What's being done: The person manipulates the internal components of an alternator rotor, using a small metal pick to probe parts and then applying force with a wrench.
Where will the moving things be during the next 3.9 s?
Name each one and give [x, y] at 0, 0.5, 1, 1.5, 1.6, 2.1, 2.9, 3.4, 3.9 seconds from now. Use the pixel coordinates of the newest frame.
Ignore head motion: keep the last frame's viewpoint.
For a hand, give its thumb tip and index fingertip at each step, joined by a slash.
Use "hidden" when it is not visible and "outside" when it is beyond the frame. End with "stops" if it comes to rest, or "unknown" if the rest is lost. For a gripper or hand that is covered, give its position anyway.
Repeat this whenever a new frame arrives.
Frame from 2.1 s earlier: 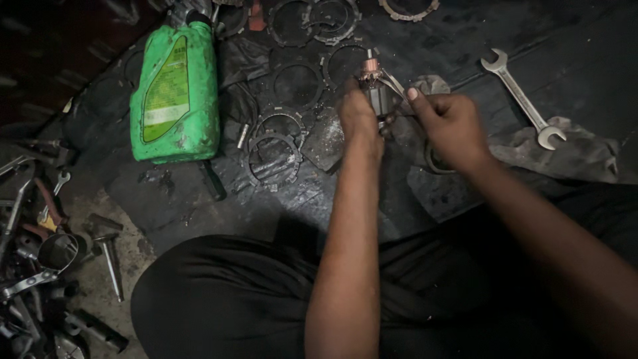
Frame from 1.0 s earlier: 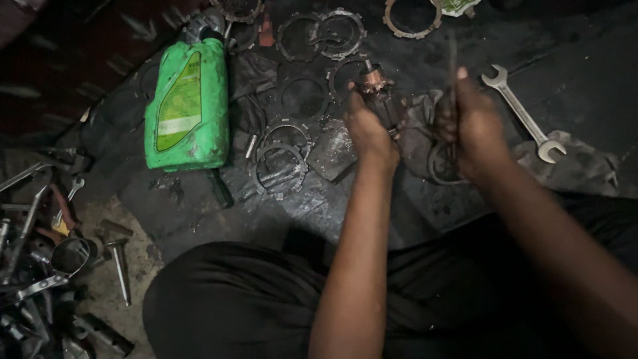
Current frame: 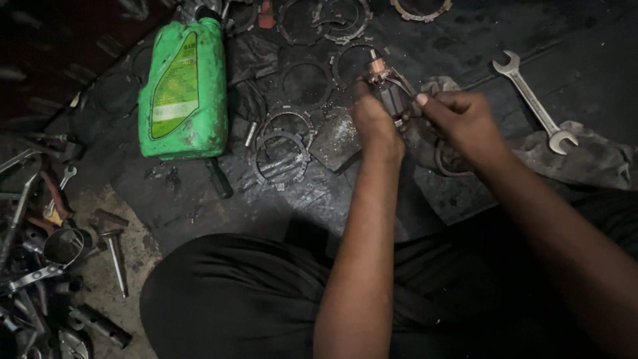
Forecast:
metal rotor with copper commutator: [388, 92] [410, 87] [395, 98] [389, 92] [389, 92] [383, 91] [382, 96] [383, 95] [375, 99]
thin needle-nose pliers: [413, 94] [446, 79] [485, 62] [423, 76] [417, 84] [410, 90] [407, 97] [403, 99] [399, 107]
left hand: [357, 81]/[382, 77] [372, 71]/[404, 63] [364, 80]/[397, 75] [354, 79]/[383, 75] [352, 77]/[382, 74] [350, 81]/[378, 77] [351, 84]/[378, 81] [353, 87]/[379, 91] [343, 89]/[367, 90]
right hand: [420, 100]/[422, 120] [458, 79]/[444, 119] [495, 50]/[480, 85] [432, 89]/[439, 104] [427, 96]/[429, 108] [420, 101]/[418, 106] [415, 107]/[428, 123] [410, 111]/[417, 121] [405, 118]/[404, 133]

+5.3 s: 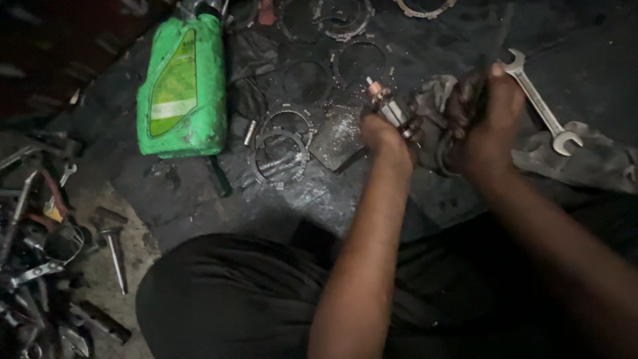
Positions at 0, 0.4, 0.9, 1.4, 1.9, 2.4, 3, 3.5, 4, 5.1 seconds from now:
metal rotor with copper commutator: [391, 111] [389, 98] [390, 98] [392, 93] [395, 92] [402, 91] [394, 95] [396, 100] [395, 99] [400, 89]
thin needle-nose pliers: [494, 60] [447, 82] [410, 99] [420, 91] [414, 93] [415, 88] [418, 93] [417, 95] [416, 96] [424, 86]
left hand: [372, 104]/[395, 101] [358, 83]/[388, 88] [357, 83]/[387, 89] [365, 77]/[389, 82] [372, 78]/[393, 88] [387, 77]/[406, 84] [377, 82]/[389, 82] [378, 87]/[388, 84] [381, 85]/[394, 87] [377, 75]/[401, 80]
right hand: [498, 73]/[472, 105] [433, 88]/[437, 125] [420, 102]/[424, 132] [425, 97]/[429, 121] [420, 98]/[429, 123] [419, 96]/[423, 117] [421, 100]/[433, 122] [419, 102]/[430, 128] [417, 101]/[428, 122] [420, 94]/[429, 108]

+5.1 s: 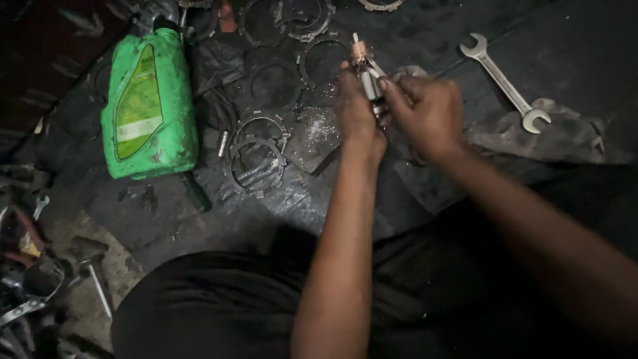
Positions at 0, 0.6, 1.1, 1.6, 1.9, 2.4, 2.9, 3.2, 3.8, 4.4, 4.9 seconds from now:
metal rotor with copper commutator: [369, 82] [388, 84] [379, 72] [383, 71] [392, 78] [377, 88] [367, 81] [364, 78] [335, 94] [314, 136] [327, 126]
thin needle-nose pliers: [378, 76] [409, 40] [384, 71] [390, 70] [403, 71] [396, 71] [389, 70] [394, 93] [386, 114] stops
large silver open-ended wrench: [504, 83] [504, 83] [504, 83] [504, 83] [504, 83] [504, 83] [504, 83] [504, 83] [492, 90] [424, 189] [413, 146]
left hand: [344, 70]/[368, 72] [366, 61]/[385, 60] [354, 54]/[359, 47] [362, 54]/[374, 50] [369, 59]/[384, 61] [352, 81]/[372, 78] [347, 66]/[363, 68] [336, 65]/[359, 73] [329, 65]/[323, 57] [338, 144]/[308, 115] [340, 138]/[318, 92]
right hand: [387, 84]/[398, 98] [421, 50]/[445, 98] [401, 76]/[427, 116] [401, 79]/[412, 102] [409, 83]/[410, 106] [427, 47]/[425, 92] [405, 74]/[414, 113] [420, 86]/[431, 62] [474, 85]/[487, 81] [409, 150]/[401, 132] [405, 118]/[405, 114]

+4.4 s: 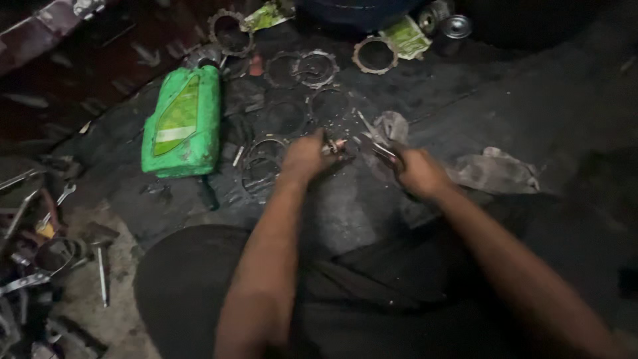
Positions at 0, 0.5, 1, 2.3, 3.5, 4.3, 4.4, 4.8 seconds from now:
large silver open-ended wrench: [399, 161] [390, 129] [376, 134] [376, 113] [362, 142] [411, 112] [360, 154] [367, 146]
left hand: [342, 156]/[322, 134] [344, 155]/[331, 119] [345, 164]/[328, 136] [348, 158]/[330, 127] [346, 157]/[330, 124] [345, 167]/[330, 134] [347, 166]/[330, 128] [345, 159]/[321, 120]
right hand: [395, 161]/[390, 150] [393, 138]/[394, 137] [381, 149]/[380, 147] [388, 129]/[387, 128] [360, 136]/[368, 137] [380, 135]/[377, 134] [362, 142]/[365, 150] [372, 147]/[369, 148]

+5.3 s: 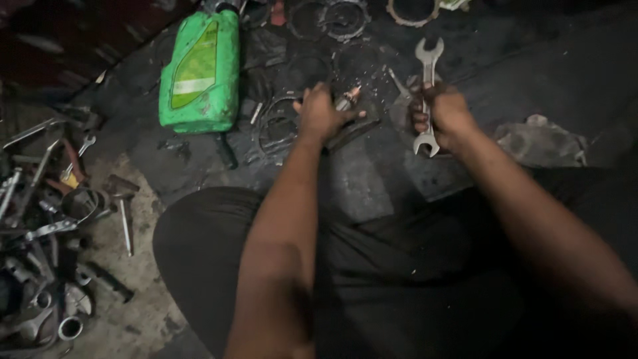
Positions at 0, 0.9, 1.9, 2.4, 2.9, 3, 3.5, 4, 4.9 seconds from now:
large silver open-ended wrench: [428, 98] [382, 124] [395, 108] [403, 45] [522, 40] [534, 31] [429, 92] [386, 111] [432, 63]
left hand: [361, 119]/[329, 89] [356, 120]/[328, 64] [362, 111]/[327, 50] [364, 118]/[324, 55] [362, 130]/[326, 67] [358, 130]/[327, 81] [353, 115]/[332, 83] [355, 115]/[332, 86] [351, 120]/[324, 67]
right hand: [426, 85]/[416, 88] [381, 108]/[381, 113] [401, 54]/[399, 58] [422, 55]/[415, 59] outside/[509, 17] [526, 26]/[514, 38] [422, 85]/[417, 96] [387, 98]/[388, 99] [415, 66]/[415, 58]

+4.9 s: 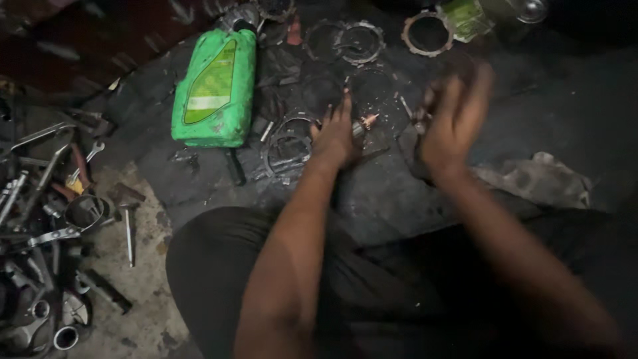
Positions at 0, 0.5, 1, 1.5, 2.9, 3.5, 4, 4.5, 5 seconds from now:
metal rotor with copper commutator: [356, 128] [355, 122] [357, 123] [356, 126] [356, 125] [351, 136] [361, 141] [357, 129] [356, 124]
large silver open-ended wrench: [454, 100] [459, 120] [530, 89] [484, 92] [456, 82] [398, 126] [463, 139] [484, 92] [460, 104]
left hand: [365, 143]/[343, 91] [368, 123]/[332, 80] [355, 138]/[342, 113] [361, 142]/[342, 112] [357, 135]/[339, 109] [359, 135]/[329, 101] [357, 155]/[344, 107] [355, 137]/[341, 122] [361, 137]/[343, 117]
right hand: [436, 102]/[436, 93] [416, 128]/[413, 121] [537, 72]/[521, 81] [482, 89]/[468, 88] [436, 96]/[431, 92] [406, 146]/[403, 136] [416, 160]/[419, 148] [471, 84]/[465, 97] [453, 115]/[449, 112]

